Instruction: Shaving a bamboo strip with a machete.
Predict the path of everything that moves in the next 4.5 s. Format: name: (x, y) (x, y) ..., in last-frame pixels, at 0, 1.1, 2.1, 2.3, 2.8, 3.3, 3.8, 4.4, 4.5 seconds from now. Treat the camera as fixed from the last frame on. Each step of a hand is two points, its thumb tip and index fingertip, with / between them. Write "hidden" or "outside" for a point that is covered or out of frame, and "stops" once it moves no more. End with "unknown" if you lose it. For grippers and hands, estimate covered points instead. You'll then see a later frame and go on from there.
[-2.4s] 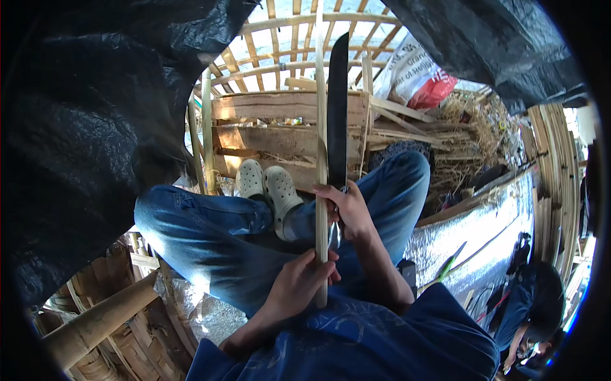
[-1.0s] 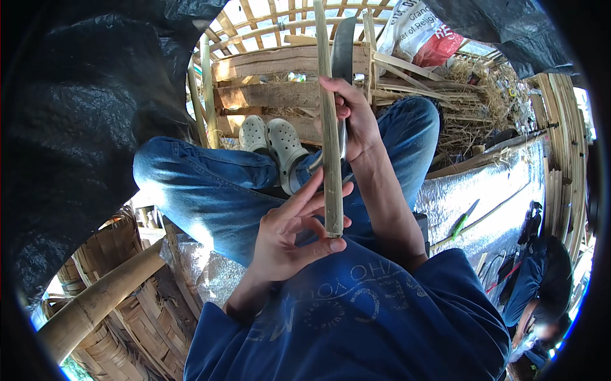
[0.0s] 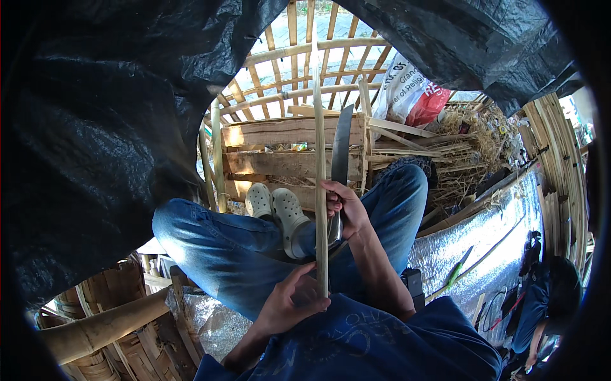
long bamboo strip: (321, 162) (395, 163) (360, 233) (364, 253) (355, 166) (382, 176) (348, 270) (352, 267) (352, 266)
machete with metal handle: (339, 171) (443, 217) (402, 269) (389, 267) (350, 239) (357, 237) (343, 243) stops
black rectangular box: (413, 287) (413, 287) (413, 287) (413, 287) (413, 287) (413, 287) (408, 288) (450, 312) (451, 313)
left hand: (328, 301)/(317, 262) (322, 105)/(324, 116) (368, 222)/(351, 196) (360, 236)/(343, 205) (345, 213)/(349, 223) (354, 214)/(344, 217) (356, 219)/(347, 222) stops
right hand: (325, 180)/(333, 190) (440, 293)/(441, 286) (403, 334)/(403, 328) (388, 316)/(389, 316) (353, 276)/(362, 270) (357, 286)/(365, 265) (395, 304)/(416, 286) (446, 310)/(457, 318) (449, 314)/(457, 326)

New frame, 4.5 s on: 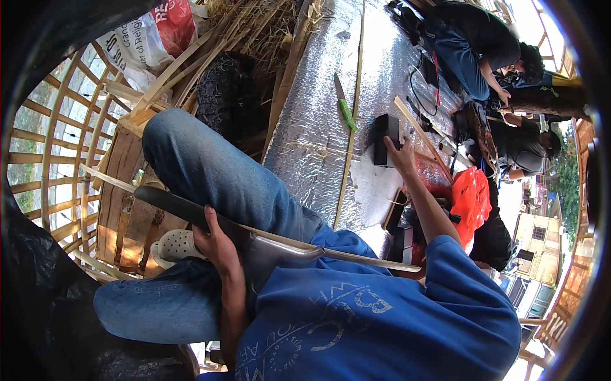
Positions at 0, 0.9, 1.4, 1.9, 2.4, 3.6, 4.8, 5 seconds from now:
smartphone in a pale case: (395, 211) (394, 213) (343, 180) (324, 165) stops
right hand: (385, 140)/(405, 137) (386, 207)/(402, 193) (331, 185)/(353, 149) (329, 165)/(341, 140) (327, 168)/(337, 136) (301, 155)/(328, 116) (315, 149)/(334, 117) (307, 156)/(333, 120)

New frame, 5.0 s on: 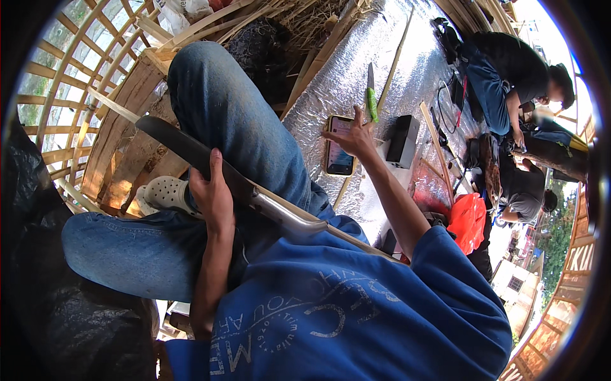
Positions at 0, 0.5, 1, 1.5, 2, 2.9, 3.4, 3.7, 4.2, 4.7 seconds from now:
long bamboo strip: (263, 191) (262, 191) (263, 195) (211, 186) (214, 167) (153, 188) (153, 177) (154, 173) (147, 171) (219, 252)
machete with metal handle: (228, 177) (227, 176) (223, 180) (160, 164) (139, 214) (134, 312) (125, 322) (121, 293) (128, 267) (117, 217)
smartphone in a pale case: (340, 147) (363, 151) (386, 195) (397, 205) (397, 205) hidden hidden hidden hidden hidden
left hand: (212, 150)/(218, 158) (212, 152)/(216, 157) (205, 149)/(209, 158) (142, 121)/(143, 123) (115, 192)/(120, 180) (109, 307)/(110, 290) (117, 321)/(117, 302) (118, 289)/(122, 275) (126, 263)/(130, 250) (99, 203)/(110, 189)
right hand: (324, 135)/(358, 108) (351, 142)/(383, 111) (376, 189)/(400, 159) (295, 224)/(291, 196) (247, 223)/(242, 231) (158, 213)/(160, 223) (168, 209)/(170, 226) (173, 208)/(174, 226) (184, 224)/(188, 232) (181, 246)/(179, 242)

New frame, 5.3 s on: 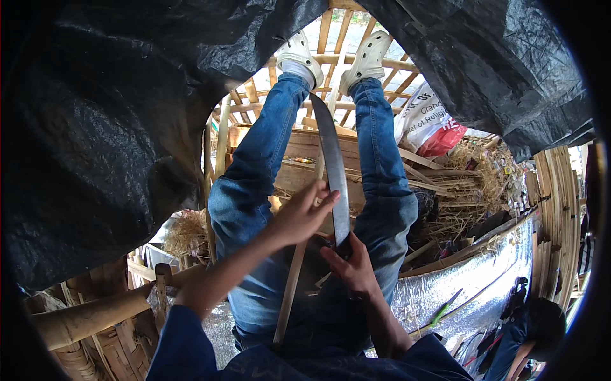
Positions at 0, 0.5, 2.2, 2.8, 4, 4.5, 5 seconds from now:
long bamboo strip: (310, 210) (302, 197) (302, 197) (302, 197) (306, 193) (279, 202) (259, 203)
machete with metal handle: (339, 195) (328, 206) (341, 220) (340, 224) (347, 222) (332, 185) (259, 190)
left hand: (331, 192)/(323, 186) (302, 72)/(262, 60) (266, 77)/(224, 64) (273, 114)/(233, 99) (303, 216)/(301, 223) (267, 231)/(278, 238) (245, 250)/(242, 253)
right hand: (324, 252)/(327, 242) (317, 248)/(322, 243) (330, 249)/(334, 243) (326, 249)/(331, 242) (336, 252)/(338, 241) (339, 253)/(342, 222) (302, 223)/(309, 209)

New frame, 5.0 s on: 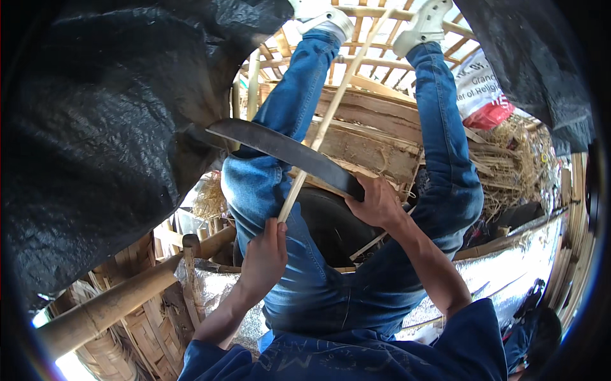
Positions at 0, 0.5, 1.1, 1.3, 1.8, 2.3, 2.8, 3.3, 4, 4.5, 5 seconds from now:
machete with metal handle: (301, 158) (297, 161) (293, 163) (292, 176) (288, 202) (293, 184) (295, 170) (290, 204) (300, 161) (303, 149) (312, 153)
left hand: (283, 228)/(280, 230) (283, 229)/(286, 242) (286, 226)/(286, 226) (286, 227)/(286, 226) (288, 227)/(288, 227) (291, 226)/(288, 226) (291, 225)/(290, 224) (289, 229)/(288, 228) (294, 235)/(290, 232) stops
right hand: (347, 197)/(356, 182) (353, 204)/(353, 188) (341, 200)/(349, 200) (344, 195)/(351, 189) (340, 222)/(343, 212) (345, 200)/(348, 189) (343, 194)/(351, 182) (338, 220)/(339, 209) (349, 202)/(352, 197) (349, 181)/(356, 172) (349, 188)/(354, 180)

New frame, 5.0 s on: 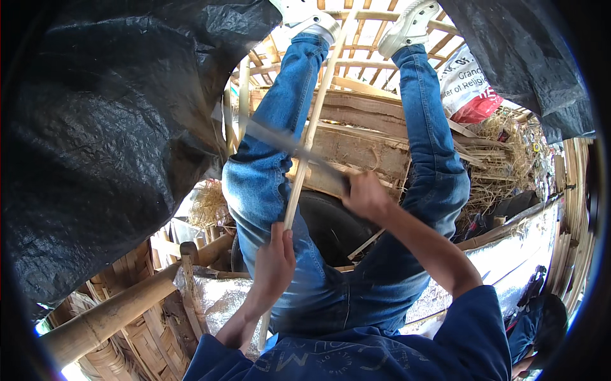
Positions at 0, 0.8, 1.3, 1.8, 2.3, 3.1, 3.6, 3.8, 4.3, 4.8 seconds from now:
long bamboo strip: (300, 176) (304, 170) (333, 169) (334, 170) (341, 165) (347, 157) (347, 157) (345, 159) (345, 172) (345, 171)
machete with metal handle: (304, 154) (389, 151) (373, 210) (358, 227) (396, 191) (395, 144) (366, 118) (362, 127) (364, 110) (364, 113)
left hand: (289, 234)/(285, 233) (282, 230)/(291, 238) (329, 192)/(337, 198) (338, 144)/(349, 145) (337, 189)/(342, 181) (344, 187)/(351, 191) (343, 184)/(350, 196) (340, 183)/(348, 195) (336, 224)/(342, 233) (336, 224)/(342, 233)
right hand: (343, 186)/(347, 179) (379, 175)/(373, 171) (374, 226)/(360, 213) (352, 250)/(347, 247) (392, 246)/(396, 231) (388, 205)/(392, 203) (363, 154)/(367, 156) (357, 167)/(361, 170) (363, 153)/(368, 156) (362, 156)/(366, 158)

